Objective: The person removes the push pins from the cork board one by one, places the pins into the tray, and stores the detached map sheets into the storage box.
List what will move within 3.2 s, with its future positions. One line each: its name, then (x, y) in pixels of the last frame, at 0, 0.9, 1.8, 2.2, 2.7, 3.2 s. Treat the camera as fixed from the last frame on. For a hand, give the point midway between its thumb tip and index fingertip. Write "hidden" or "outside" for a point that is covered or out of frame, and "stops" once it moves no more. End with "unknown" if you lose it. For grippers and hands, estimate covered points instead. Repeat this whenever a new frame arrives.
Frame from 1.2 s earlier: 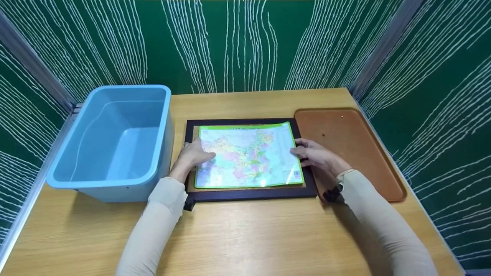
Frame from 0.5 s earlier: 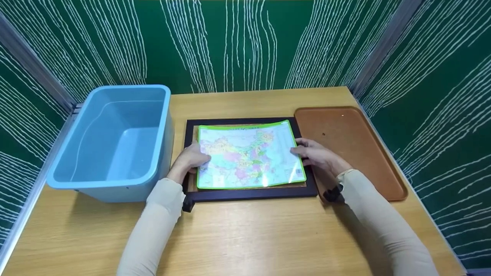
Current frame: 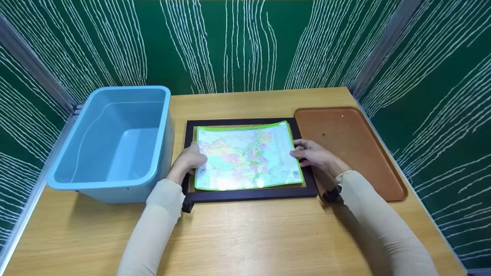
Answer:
green-bordered map sheet: (247, 157) (247, 157) (253, 155) (245, 140) (219, 125) (186, 117)
left hand: (207, 147) (207, 148) (221, 135) (214, 118) (181, 103) (149, 101)
right hand: (299, 146) (300, 147) (298, 139) (298, 127) (287, 117) (264, 109)

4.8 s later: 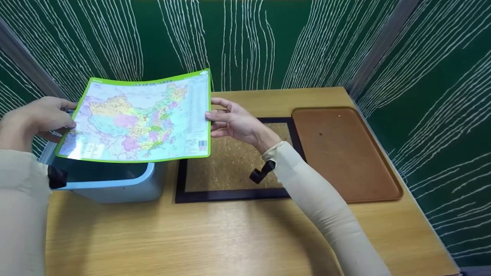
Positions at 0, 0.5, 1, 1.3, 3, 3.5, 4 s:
green-bordered map sheet: (140, 120) (139, 124) (141, 128) (143, 127) (142, 133) (145, 135) (143, 140)
left hand: (88, 116) (91, 125) (97, 136) (101, 137) unknown
right hand: (214, 107) (212, 108) (209, 108) (210, 107) (192, 110) (185, 113) (175, 116)

